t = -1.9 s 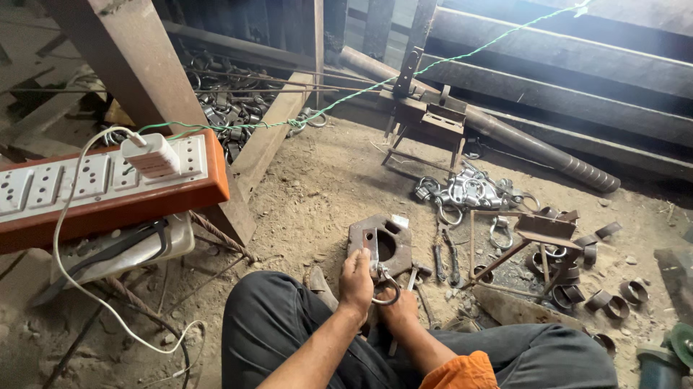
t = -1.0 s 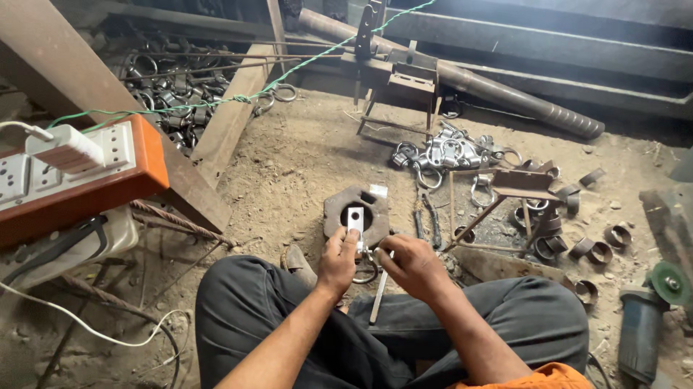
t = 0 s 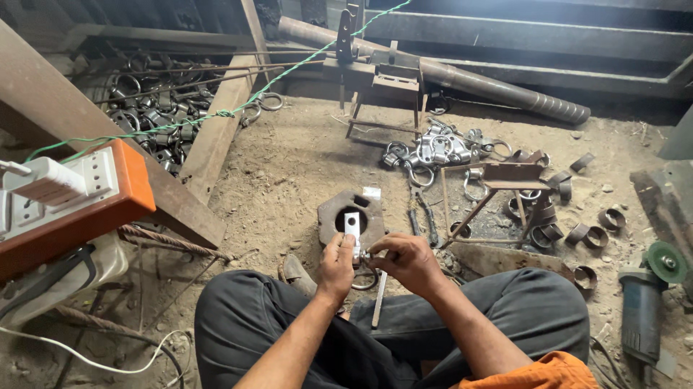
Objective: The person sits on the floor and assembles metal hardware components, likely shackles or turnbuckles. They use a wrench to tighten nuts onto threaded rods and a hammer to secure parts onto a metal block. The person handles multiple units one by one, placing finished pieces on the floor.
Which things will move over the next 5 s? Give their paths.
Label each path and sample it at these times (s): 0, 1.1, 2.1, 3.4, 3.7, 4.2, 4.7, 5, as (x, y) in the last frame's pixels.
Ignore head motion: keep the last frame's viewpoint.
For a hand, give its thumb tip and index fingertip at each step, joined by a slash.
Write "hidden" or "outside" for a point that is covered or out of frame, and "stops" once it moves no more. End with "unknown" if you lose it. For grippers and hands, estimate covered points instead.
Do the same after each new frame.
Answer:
steel ring shackle with flat tab and bolt: (358, 253) (357, 252) (342, 232) (342, 238) (341, 244) (343, 241) (351, 247) (353, 254)
rusty ring-end wrench: (405, 269) (405, 269) (405, 269) (405, 269) (405, 269) (408, 255) (405, 241) (387, 259)
left hand: (350, 236)/(356, 247) (348, 235)/(356, 246) (347, 232)/(345, 235) (344, 236)/(348, 235) (344, 242)/(347, 241) stops
right hand: (370, 264)/(372, 252) (370, 260)/(371, 254) (406, 258)/(411, 250) (416, 266)/(417, 261) (420, 264)/(420, 261) (409, 261)/(415, 256) (417, 220)/(410, 217) (380, 253)/(376, 241)

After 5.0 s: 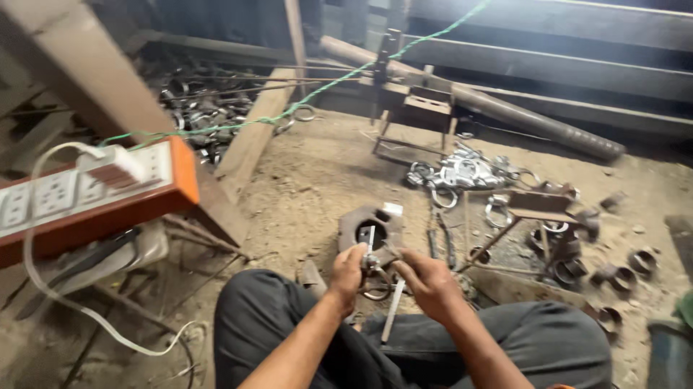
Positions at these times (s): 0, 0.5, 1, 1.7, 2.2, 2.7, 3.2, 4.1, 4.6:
steel ring shackle with flat tab and bolt: (372, 265) (379, 271) (368, 259) (364, 255) (361, 258) (368, 272) (368, 259) (370, 282) (364, 261)
rusty ring-end wrench: (409, 270) (432, 263) (399, 269) (394, 280) (422, 280) (399, 269) (391, 277) (397, 266) (393, 277)
left hand: (363, 245)/(371, 256) (373, 251)/(373, 269) (360, 241)/(368, 248) (362, 246)/(357, 248) (355, 245)/(354, 255) (363, 249)/(364, 268) (357, 237)/(360, 252) (370, 261)/(372, 278) (349, 239)/(349, 237)
right hand: (400, 267)/(396, 256) (404, 271)/(400, 262) (390, 264)/(385, 260) (384, 270)/(382, 271) (399, 269)/(391, 275) (388, 274)/(383, 261) (386, 270)/(381, 261) (393, 279)/(386, 271) (379, 270)/(373, 268)

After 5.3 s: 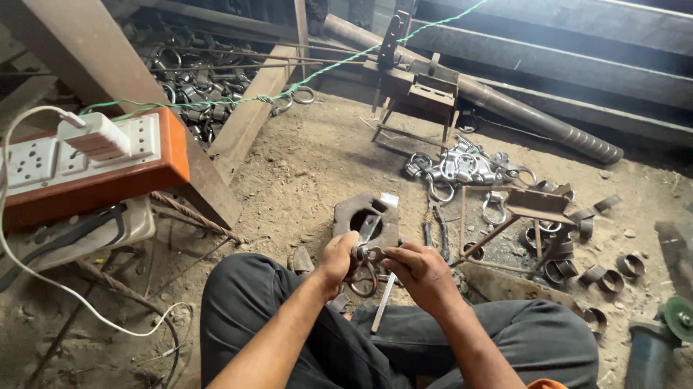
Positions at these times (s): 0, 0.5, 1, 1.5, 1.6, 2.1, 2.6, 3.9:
steel ring shackle with flat tab and bolt: (364, 257) (360, 251) (367, 246) (354, 247) (362, 253) (366, 277) (365, 274) (367, 265)
rusty ring-end wrench: (398, 258) (387, 270) (380, 284) (403, 260) (398, 256) (404, 262) (401, 271) (391, 282)
left hand: (356, 235)/(359, 250) (345, 231)/(353, 241) (353, 231)/(356, 237) (344, 234)/(349, 245) (354, 238)/(358, 251) (370, 259)/(372, 276) (366, 254)/(364, 272) (352, 238)/(365, 247)
right hand: (385, 262)/(385, 251) (377, 262)/(370, 256) (380, 260)/(368, 250) (388, 257)/(385, 245) (386, 262)/(381, 245) (395, 277)/(382, 264) (389, 276)/(394, 272) (365, 287)/(373, 265)

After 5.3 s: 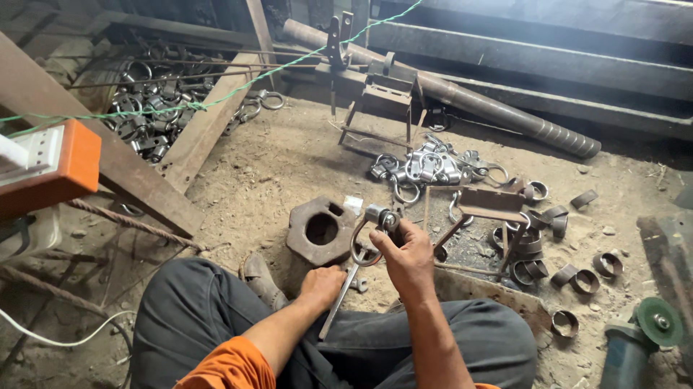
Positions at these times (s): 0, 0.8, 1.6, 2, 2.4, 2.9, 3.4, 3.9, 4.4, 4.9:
steel ring shackle with flat tab and bolt: (375, 224) (379, 225) (367, 238) (329, 255) (310, 261) (307, 262) (309, 279) (320, 283) (323, 287) (325, 285)
rusty ring-end wrench: (402, 240) (404, 240) (380, 274) (354, 272) (334, 269) (329, 270) (325, 291) (336, 296) (330, 289) (340, 289)
open-ended steel wrench: (349, 284) (338, 276) (316, 264) (302, 276) (286, 276) (284, 281) (281, 309) (292, 331) stops
left hand: (338, 281)/(340, 283) (331, 277)/(337, 268) (322, 255)/(315, 257) (306, 266)/(317, 245) (297, 271)/(302, 250) (300, 275)/(298, 252) (299, 255)/(318, 275) (322, 270)/(326, 289) (319, 265)/(328, 282) (318, 262)/(330, 280)
right hand: (374, 233)/(379, 232) (383, 234)/(379, 230) (379, 245)/(369, 242) (334, 262)/(328, 250) (308, 278)/(324, 267) (305, 280)/(315, 266) (298, 303)/(314, 290) (310, 309)/(324, 293) (314, 295)/(317, 286) (324, 291)/(330, 295)

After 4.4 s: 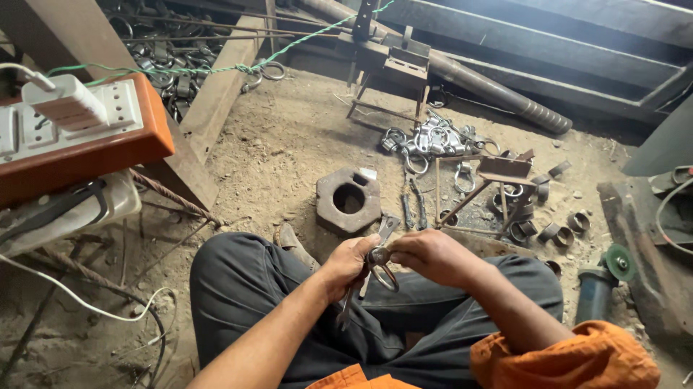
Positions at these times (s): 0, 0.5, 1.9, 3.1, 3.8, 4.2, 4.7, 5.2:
steel ring shackle with flat tab and bolt: (380, 256) (378, 255) (398, 277) (392, 265) stops
rusty ring-end wrench: (407, 254) (404, 256) (421, 281) (425, 264) (420, 247) (421, 265) (407, 237) (411, 240)
open-ended steel wrench: (351, 296) (351, 297) (366, 318) (363, 304) (361, 306) stops
left hand: (375, 236)/(384, 251) (370, 234)/(381, 250) (388, 263)/(394, 281) (381, 243)/(390, 261) (382, 244)/(389, 262) (380, 244)/(385, 264) (381, 245)/(387, 263) (381, 245)/(392, 263)
right hand: (394, 261)/(391, 253) (390, 258)/(392, 263) (407, 296)/(421, 283) (412, 269)/(422, 268) (408, 259)/(424, 253) (407, 262)/(418, 268) (396, 256)/(408, 242) (403, 258)/(412, 250)

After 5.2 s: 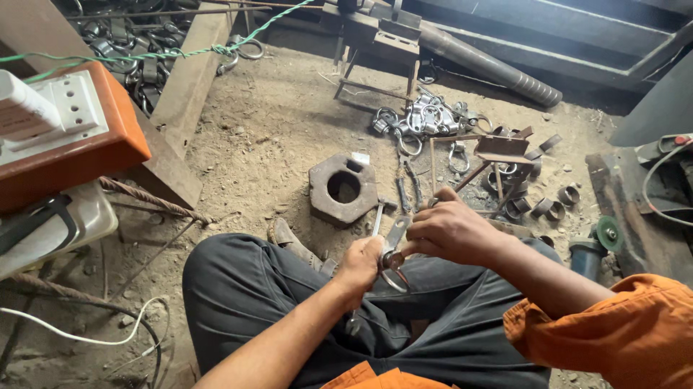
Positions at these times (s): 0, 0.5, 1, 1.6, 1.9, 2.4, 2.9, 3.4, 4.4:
steel ring shackle with flat tab and bolt: (390, 259) (383, 249) (374, 242) (373, 234) (373, 233) (373, 235) (372, 228) (379, 231) (380, 237)
rusty ring-end wrench: (414, 233) (424, 219) (396, 213) (396, 202) (395, 205) (411, 206) (396, 232) (402, 236) (406, 210)
open-ended steel wrench: (358, 304) (361, 289) (348, 282) (352, 277) (347, 279) (358, 278) stops
left hand: (380, 238)/(391, 255) (370, 224)/(379, 246) (362, 217)/(373, 237) (356, 210)/(370, 230) (355, 214)/(367, 230) (356, 211)/(371, 227) (356, 208)/(370, 214) (366, 212)/(378, 209) (362, 211)/(377, 228)
right hand: (406, 254)/(415, 243) (412, 237)/(426, 229) (387, 236)/(396, 223) (383, 228)/(392, 214) (382, 225)/(386, 215) (397, 227)/(408, 218) (386, 247)/(384, 229) (395, 248)/(391, 231) (401, 228)/(396, 218)

